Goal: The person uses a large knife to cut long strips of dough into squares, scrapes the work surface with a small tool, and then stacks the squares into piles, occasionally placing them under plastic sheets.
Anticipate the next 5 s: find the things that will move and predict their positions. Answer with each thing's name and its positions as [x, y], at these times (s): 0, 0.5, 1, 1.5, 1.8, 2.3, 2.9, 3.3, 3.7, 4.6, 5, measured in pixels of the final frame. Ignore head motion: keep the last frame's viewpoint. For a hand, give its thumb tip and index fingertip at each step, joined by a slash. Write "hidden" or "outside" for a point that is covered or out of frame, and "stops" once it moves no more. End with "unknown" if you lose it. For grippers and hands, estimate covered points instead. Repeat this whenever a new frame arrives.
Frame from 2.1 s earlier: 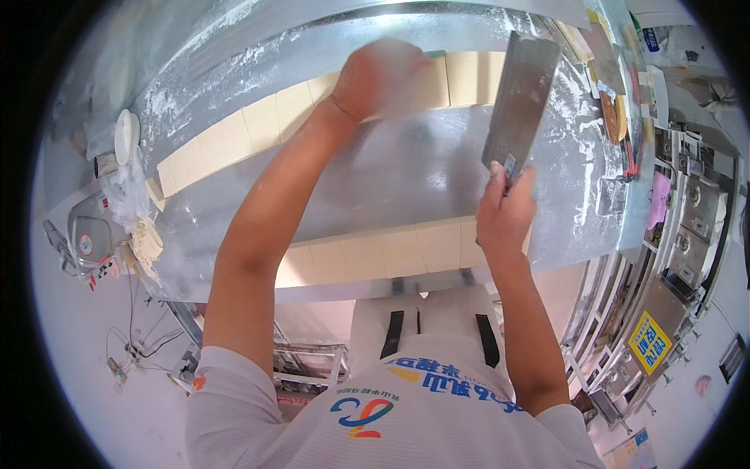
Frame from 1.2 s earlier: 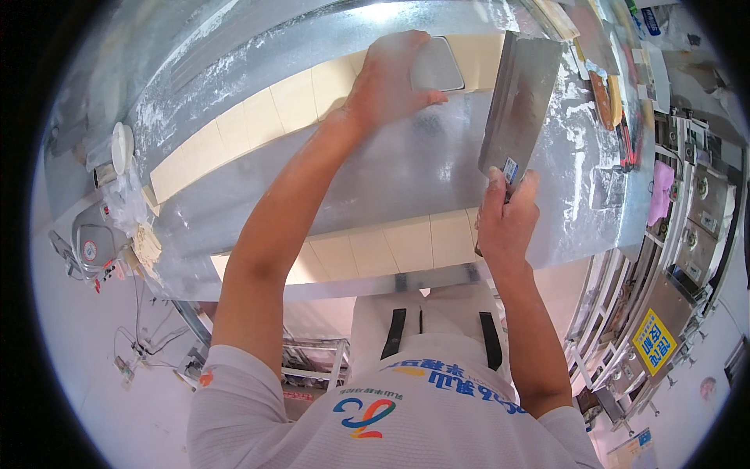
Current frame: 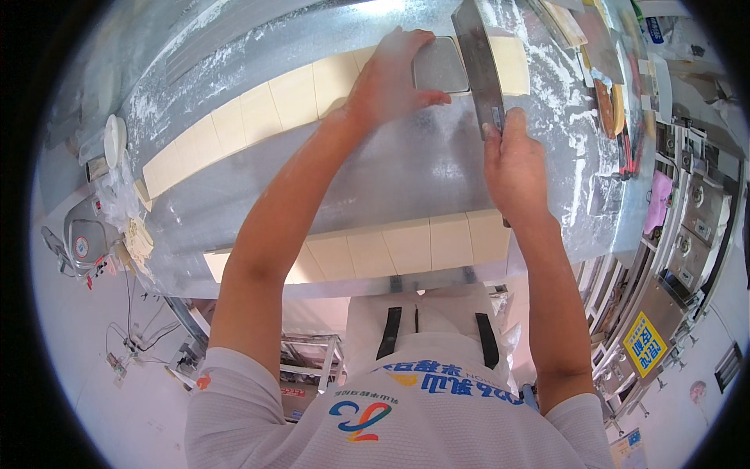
large steel cleaver: [479, 73] [473, 62] [470, 47] [570, 109] [592, 127] [584, 128] [575, 121] [562, 95] [559, 81] [548, 72] [602, 138]
green and silver cutting template: [441, 66] [442, 64] [441, 64] outside [492, 67] [489, 61] [490, 63] [490, 64] [490, 63] [491, 64] [497, 64]
left hand: [446, 100]/[431, 39] [446, 97]/[433, 41] [445, 95]/[434, 43] [428, 0]/outside [490, 45]/[482, 28] [482, 94]/[477, 33] [488, 97]/[482, 34] [486, 93]/[481, 36] [485, 91]/[484, 37] [483, 95]/[483, 42] [504, 77]/[493, 29]
right hand: [492, 131]/[505, 128] [491, 134]/[503, 120] [478, 128]/[490, 125] [524, 175]/[530, 182] [539, 185]/[546, 193] [532, 179]/[541, 189] [532, 173]/[542, 183] [533, 148]/[544, 151] [525, 137]/[537, 134] [507, 146]/[524, 126] [538, 187]/[553, 182]

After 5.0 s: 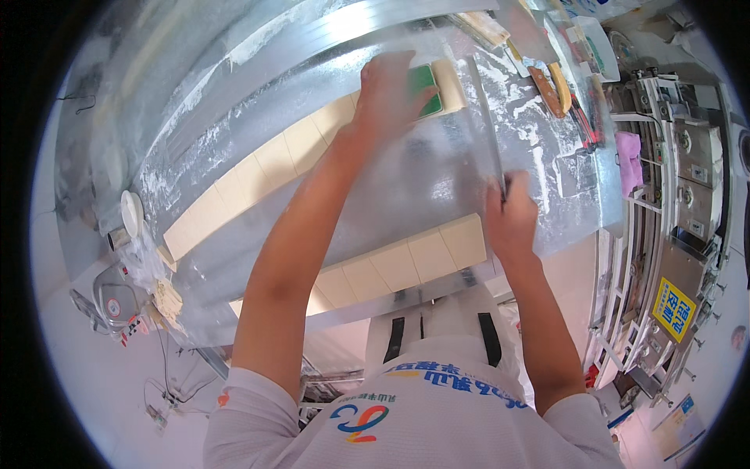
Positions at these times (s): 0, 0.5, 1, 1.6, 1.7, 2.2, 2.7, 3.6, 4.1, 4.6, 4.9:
large steel cleaver: [486, 129] [545, 171] [554, 168] [559, 208] stops
green and silver cutting template: [423, 90] [419, 91] [419, 91] [409, 96] [412, 95] [417, 98] hidden hidden hidden hidden hidden
narrow dough offcut: [449, 86] [451, 85] [513, 105] [389, 343] [387, 341] [392, 326] [394, 321] [370, 337] [269, 338] [165, 307] [165, 307]
left hand: [437, 98]/[416, 58] [441, 95]/[430, 62] [506, 135]/[500, 103] [393, 350]/[377, 334] [390, 348]/[375, 333] [393, 336]/[380, 314] [397, 331]/[382, 306] [373, 344]/[360, 321] [262, 348]/[261, 333] [184, 290]/[180, 287] [181, 259]/[174, 249]
right hand: [491, 186]/[504, 177] [536, 218]/[560, 204] [555, 210]/[571, 196] [416, 114]/[392, 77] [421, 115]/[397, 80] [428, 119]/[411, 81] [484, 68]/[479, 57] [599, 78]/[591, 81] [591, 83]/[581, 87] [436, 215]/[435, 226] [379, 274]/[384, 282]

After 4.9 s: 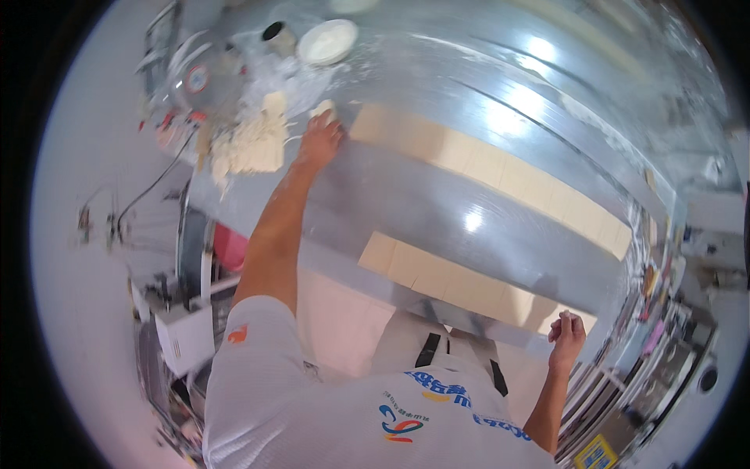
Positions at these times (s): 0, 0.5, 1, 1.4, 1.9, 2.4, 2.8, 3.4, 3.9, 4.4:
small dough offcut: [323, 111] [284, 118] hidden hidden hidden hidden hidden hidden hidden hidden
clear plastic bag: hidden hidden hidden [683, 148] [685, 164] [692, 172] [695, 177] [689, 196] [671, 298] [631, 344]
left hand: [331, 139]/[334, 124] [301, 149]/[296, 138] [450, 290]/[447, 289] [485, 356]/[480, 349] [512, 354]/[509, 348] [529, 348]/[526, 340] [537, 347]/[534, 338] [551, 335]/[548, 328] [640, 282]/[635, 284] [605, 320]/[597, 325]
right hand: [567, 311]/[562, 317] [567, 320]/[563, 323] [646, 236]/[640, 240] [658, 153]/[658, 153] [667, 176]/[667, 177] [675, 187]/[675, 185] [681, 194]/[677, 188] [673, 205]/[673, 210] [630, 322]/[630, 319] [646, 322]/[647, 323]

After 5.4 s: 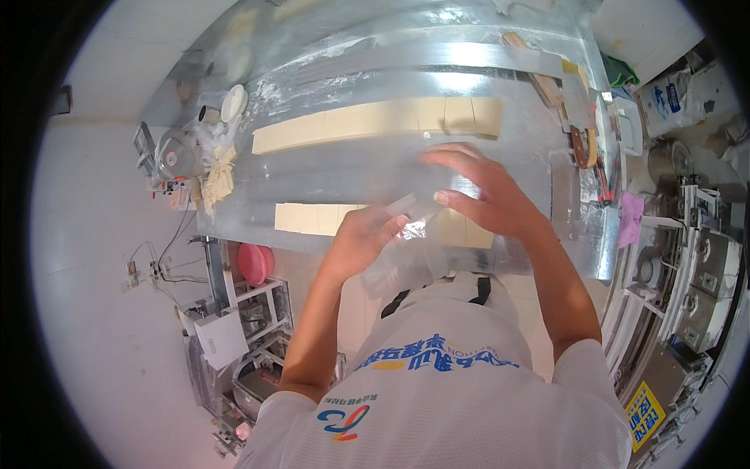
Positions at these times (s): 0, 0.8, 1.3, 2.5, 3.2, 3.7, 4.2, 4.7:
clear plastic bag: [410, 234] [389, 242] [369, 226] [359, 233] [379, 238] [399, 251] [419, 202] [474, 199]
left hand: [400, 218]/[401, 221] [363, 218]/[371, 219] [340, 205]/[343, 208] [359, 239]/[368, 231] [356, 211]/[358, 205] [378, 198]/[378, 195] [374, 177]/[372, 173] [407, 195]/[405, 187]
right hand: [445, 185]/[437, 171] [400, 212]/[405, 208] [393, 209]/[396, 207] [368, 224]/[382, 224] [420, 238]/[422, 235] [422, 233]/[429, 207] [466, 193]/[473, 176] [521, 196]/[522, 188]

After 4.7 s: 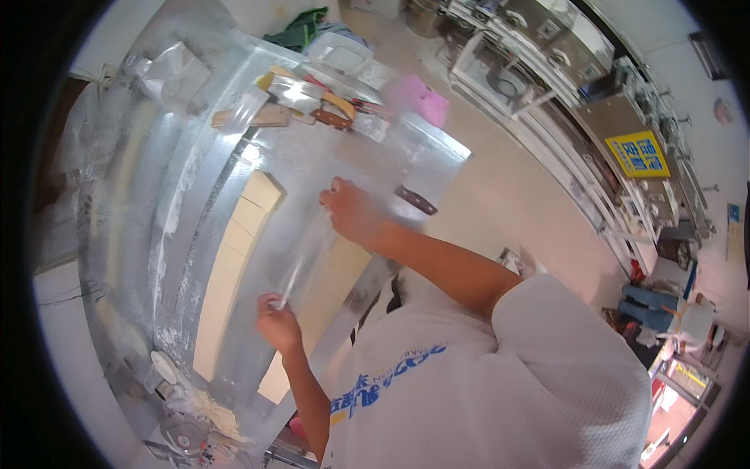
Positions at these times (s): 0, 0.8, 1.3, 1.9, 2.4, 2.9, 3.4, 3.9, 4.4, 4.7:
clear plastic bag: [311, 258] [297, 261] [288, 279] [290, 268] [273, 275] [264, 282] stops
stack of cut dough wrappers: [264, 190] [264, 190] [264, 190] [264, 190] [269, 188] [275, 188] [307, 199] [306, 198] [307, 202] [321, 200]
left hand: [286, 305]/[279, 302] [278, 282]/[281, 283] [272, 283]/[280, 290] [294, 281]/[278, 271] [277, 293]/[268, 288] [306, 217]/[312, 216] [302, 216]/[311, 220] [301, 213]/[311, 217] [298, 215]/[299, 221] [310, 208]/[302, 211]
right hand: [331, 213]/[326, 207] [312, 208]/[311, 204] [301, 263]/[289, 258] [303, 259]/[285, 250] [260, 184]/[244, 180] [265, 187]/[254, 185] [305, 185]/[299, 175] [308, 181]/[304, 174] [307, 188]/[304, 179] [328, 193]/[326, 182]

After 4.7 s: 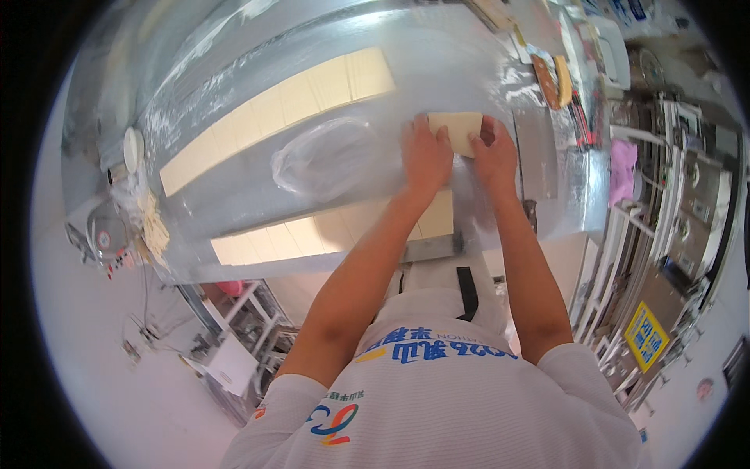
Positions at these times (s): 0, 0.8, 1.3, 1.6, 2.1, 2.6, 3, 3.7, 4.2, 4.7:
stack of cut dough wrappers: [456, 131] [489, 236] [511, 263] [559, 222] [517, 204] [493, 213] [433, 155] [436, 169] [446, 199] [428, 205]
left hand: [443, 131]/[428, 121] [488, 230]/[489, 213] [488, 237]/[480, 234] [446, 214]/[442, 217] [461, 177]/[497, 198] [490, 211]/[496, 195] [424, 156]/[419, 152] [434, 169]/[418, 157] [448, 196]/[436, 194] [432, 264]/[408, 213]
right hand: [474, 136]/[479, 121] [492, 247]/[489, 238] [523, 270]/[525, 256] [573, 232]/[574, 218] [534, 216]/[534, 197] [541, 214]/[529, 206] [568, 211]/[547, 211] [536, 189]/[519, 187] [497, 154]/[438, 157] [454, 240]/[432, 168]

